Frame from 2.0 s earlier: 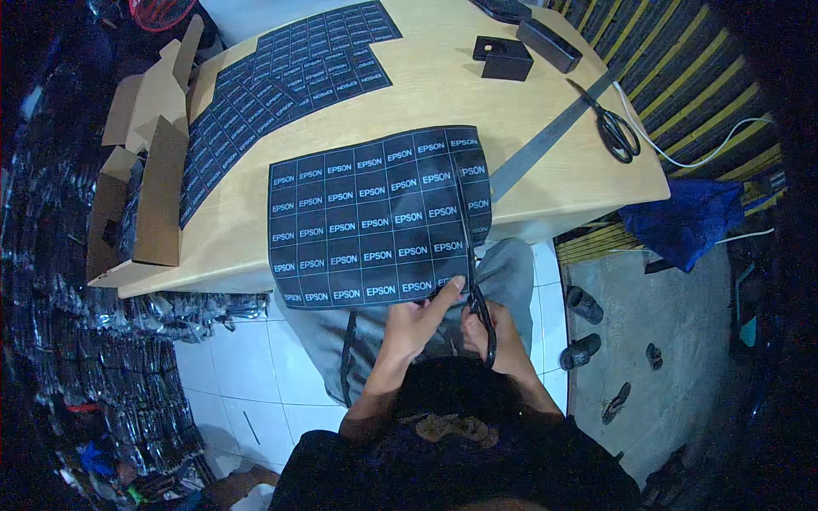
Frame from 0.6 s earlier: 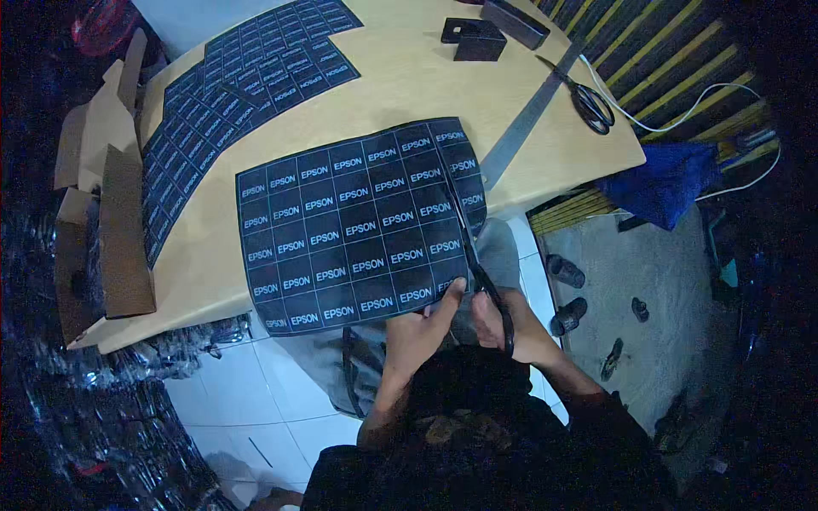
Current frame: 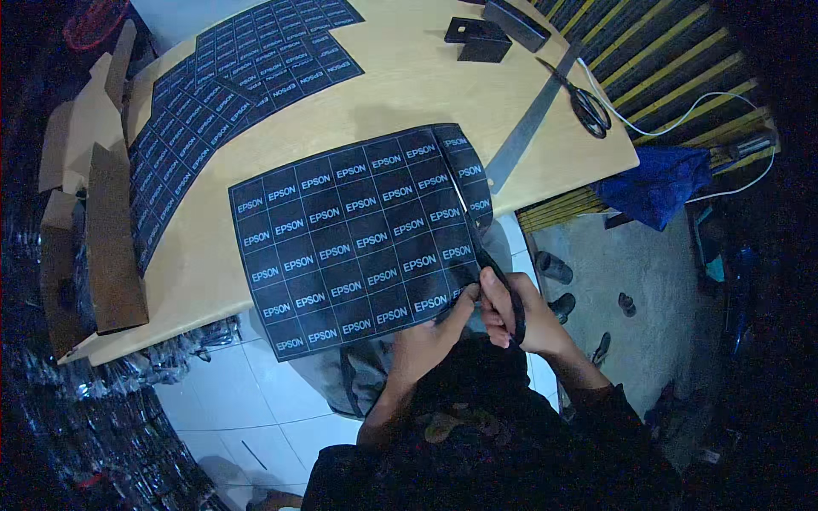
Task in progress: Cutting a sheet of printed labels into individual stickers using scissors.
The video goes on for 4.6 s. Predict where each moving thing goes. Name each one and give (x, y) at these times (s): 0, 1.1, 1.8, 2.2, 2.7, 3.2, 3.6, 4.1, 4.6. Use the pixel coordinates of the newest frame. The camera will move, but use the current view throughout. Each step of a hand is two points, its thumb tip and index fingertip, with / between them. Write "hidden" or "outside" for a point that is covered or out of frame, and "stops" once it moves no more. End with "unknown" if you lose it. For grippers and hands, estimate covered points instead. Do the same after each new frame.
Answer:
large black scissors: (481, 250) (476, 224) (460, 187) (460, 150) (544, 145) (540, 142) (563, 167) (549, 180) (537, 165)
EPSON label sheet: (359, 239) (354, 232) (342, 207) (332, 204) (333, 194) (326, 198) stops
long metal ruler: (532, 120) (532, 120) (532, 120) (532, 120) (532, 120) (532, 120) (552, 94) (556, 117) (545, 121)
left hand: (471, 294)/(461, 280) (476, 295)/(468, 278) (469, 259)/(458, 241) (456, 240)/(450, 244) (419, 250)/(424, 257) (490, 283)/(481, 258) (522, 210)/(507, 151) (486, 256)/(510, 209) (480, 243)/(488, 209)
right hand: (483, 269)/(489, 311) (482, 243)/(485, 295) (461, 200)/(482, 257) (472, 183)/(488, 229) (541, 196)/(544, 187) (540, 191)/(540, 184) (559, 214)/(556, 208) (541, 217)/(522, 217) (524, 203)/(513, 199)

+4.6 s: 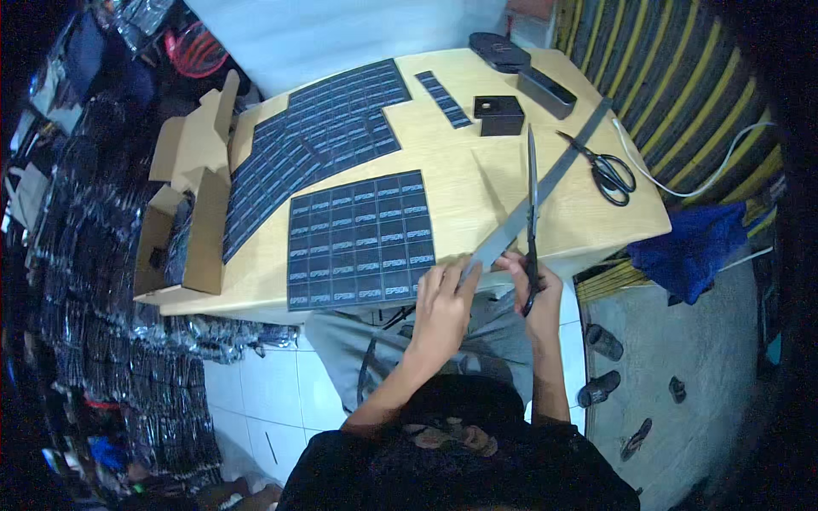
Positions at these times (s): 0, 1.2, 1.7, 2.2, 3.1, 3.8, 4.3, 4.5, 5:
large black scissors: (532, 230) (463, 370) (455, 366) (444, 363) (440, 345) (441, 341) (443, 332) (440, 329) (439, 326)
EPSON label sheet: (360, 243) (370, 247) (366, 248) (370, 251) (372, 251) stops
long metal ruler: (543, 189) (517, 218) stops
left hand: (468, 293)/(476, 265) (411, 292)/(420, 294) (412, 297)/(412, 293) (415, 300)/(415, 298) (421, 303)/(415, 300) (425, 300)/(421, 298) (424, 301)/(423, 300) (424, 303)/(422, 301) (423, 297)/(417, 293)
right hand: (513, 264)/(510, 260) (453, 426)/(473, 418) (446, 416)/(456, 406) (437, 410)/(443, 402) (428, 390)/(436, 383) (436, 381)/(439, 385) (432, 380)/(439, 376) (430, 375)/(438, 374) (430, 374)/(439, 373)

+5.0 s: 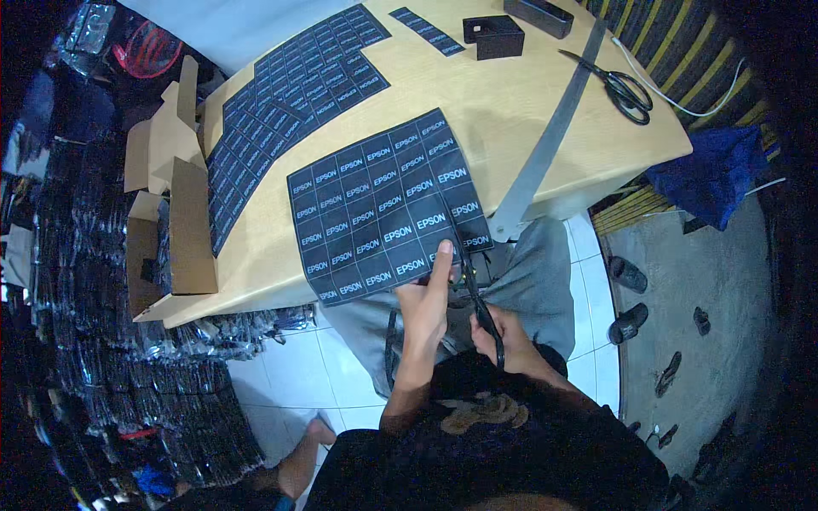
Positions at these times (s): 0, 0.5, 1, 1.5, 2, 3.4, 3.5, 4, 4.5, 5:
large black scissors: (469, 278) (468, 273) (467, 269) (465, 265) (474, 262) (486, 247) (487, 243) (488, 237) (488, 226) (482, 240)
EPSON label sheet: (386, 206) (388, 210) (391, 214) (394, 214) (400, 218) (404, 226) (405, 226) (402, 228) (394, 209) (395, 225)
left hand: (448, 247)/(440, 244) (449, 252)/(443, 250) (452, 257)/(444, 252) (456, 262)/(446, 255) (463, 267)/(455, 264) (470, 285)/(464, 271) (470, 286)/(465, 273) (469, 281)/(465, 268) (441, 260)/(427, 217) (419, 152)/(413, 113)
right hand: (467, 335)/(477, 331) (463, 328)/(472, 328) (459, 325)/(467, 324) (460, 315)/(461, 321) (463, 307)/(462, 314) (475, 286)/(475, 290) (476, 283)/(477, 292) (481, 274)/(488, 299) (488, 267)/(498, 292) (479, 279)/(481, 283)

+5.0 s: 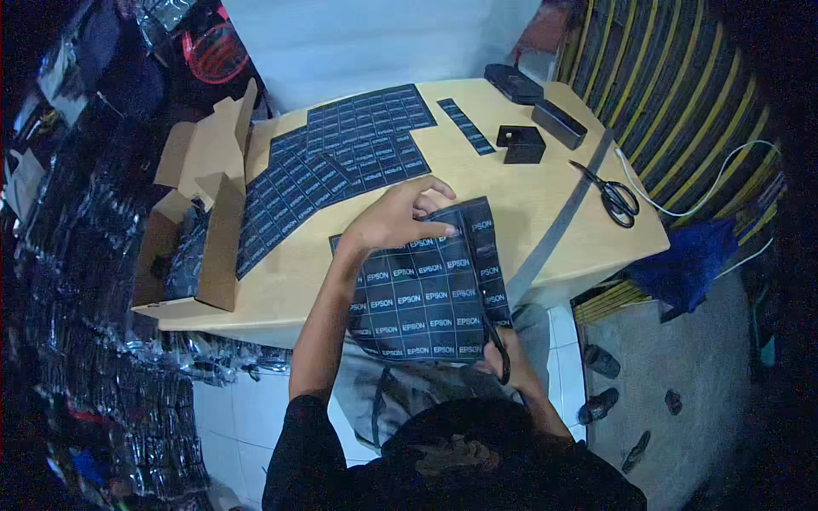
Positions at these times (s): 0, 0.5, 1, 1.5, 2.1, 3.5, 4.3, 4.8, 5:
large black scissors: (483, 313) (478, 306) (475, 295) (453, 265) (460, 186) (476, 382) (465, 376) (454, 353) (454, 349)
EPSON label sheet: (422, 289) (418, 293) (414, 273) (382, 224) (342, 255) (373, 275) (386, 271) stops
left hand: (453, 234)/(451, 202) (449, 236)/(443, 201) (436, 215)/(434, 176) (408, 166)/(408, 135) (365, 192)/(353, 163) (377, 323)/(385, 325) (422, 312)/(424, 314) (429, 308)/(428, 309) (430, 307)/(430, 308)
right hand: (477, 343)/(476, 348) (473, 347)/(481, 339) (466, 328)/(469, 330) (442, 276)/(452, 302) (438, 233)/(453, 255) (480, 429)/(487, 416) (459, 412)/(466, 404) (452, 396)/(457, 396) (451, 392)/(456, 395)

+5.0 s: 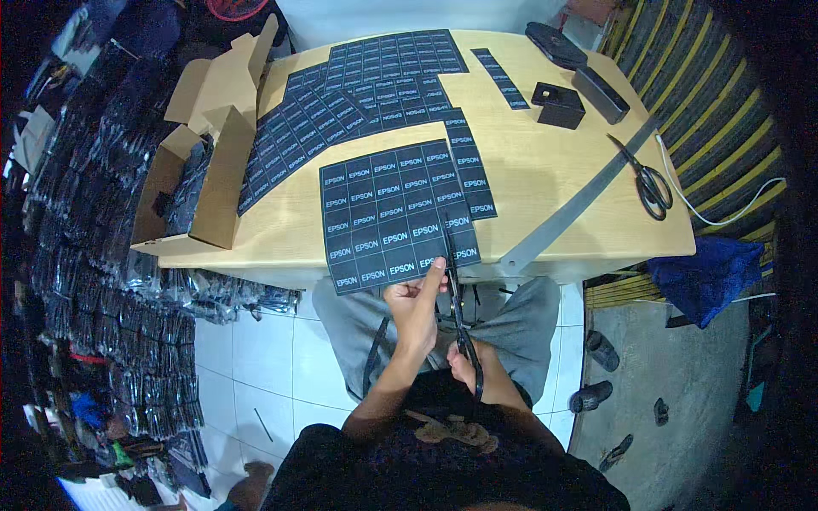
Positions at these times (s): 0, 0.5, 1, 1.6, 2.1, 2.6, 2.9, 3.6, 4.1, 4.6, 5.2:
large black scissors: (459, 313) (460, 313) (459, 312) (458, 310) (460, 301) (456, 292) (456, 290) (460, 282) (466, 273) stops
right hand: (448, 360)/(454, 364) (452, 360)/(456, 365) (452, 362)/(454, 362) (452, 354)/(456, 365) (451, 346)/(458, 361) (453, 333)/(458, 354) (450, 331)/(454, 353) (456, 311)/(461, 342) (466, 315)/(472, 337) (469, 306)/(480, 334) (472, 298)/(478, 332)

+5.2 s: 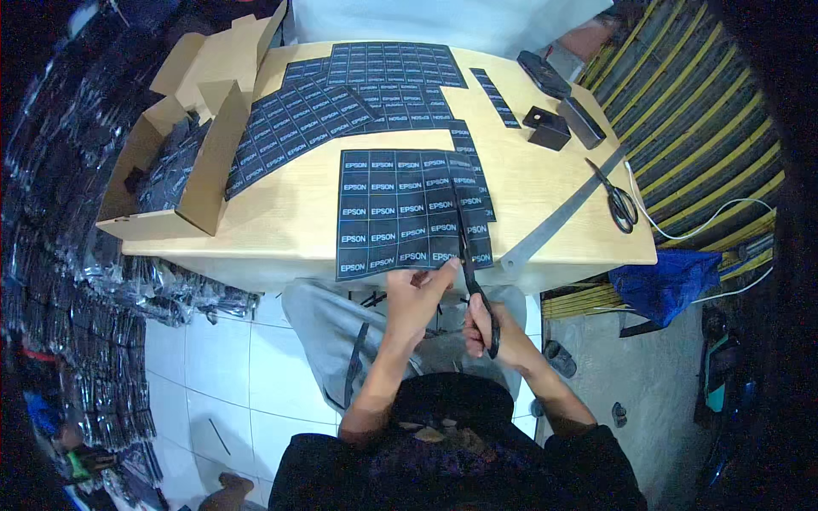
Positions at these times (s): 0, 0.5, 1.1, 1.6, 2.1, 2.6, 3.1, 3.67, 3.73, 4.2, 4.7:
large black scissors: (468, 268) (472, 256) (472, 252) (475, 250) (474, 246) (475, 243) (478, 231) stops
EPSON label sheet: (412, 212) (413, 212) (410, 216) (408, 221) (404, 220) (407, 223) (405, 223) (408, 222) (410, 222) (413, 230) (412, 229)
left hand: (455, 265)/(450, 261) (462, 265)/(459, 268) (463, 268)/(458, 265) (468, 272)/(464, 269) (467, 270)/(464, 272) (466, 269)/(460, 274) (464, 275)/(456, 285) (466, 275)/(458, 280) (468, 275)/(459, 276) (478, 285)/(469, 280) (475, 284)/(467, 286)
right hand: (473, 297)/(475, 330) (477, 281)/(479, 319) (478, 278)/(480, 315) (482, 263)/(485, 303) (483, 265)/(494, 305) (485, 261)/(497, 299) (487, 248)/(508, 283) (487, 243)/(501, 281) stops

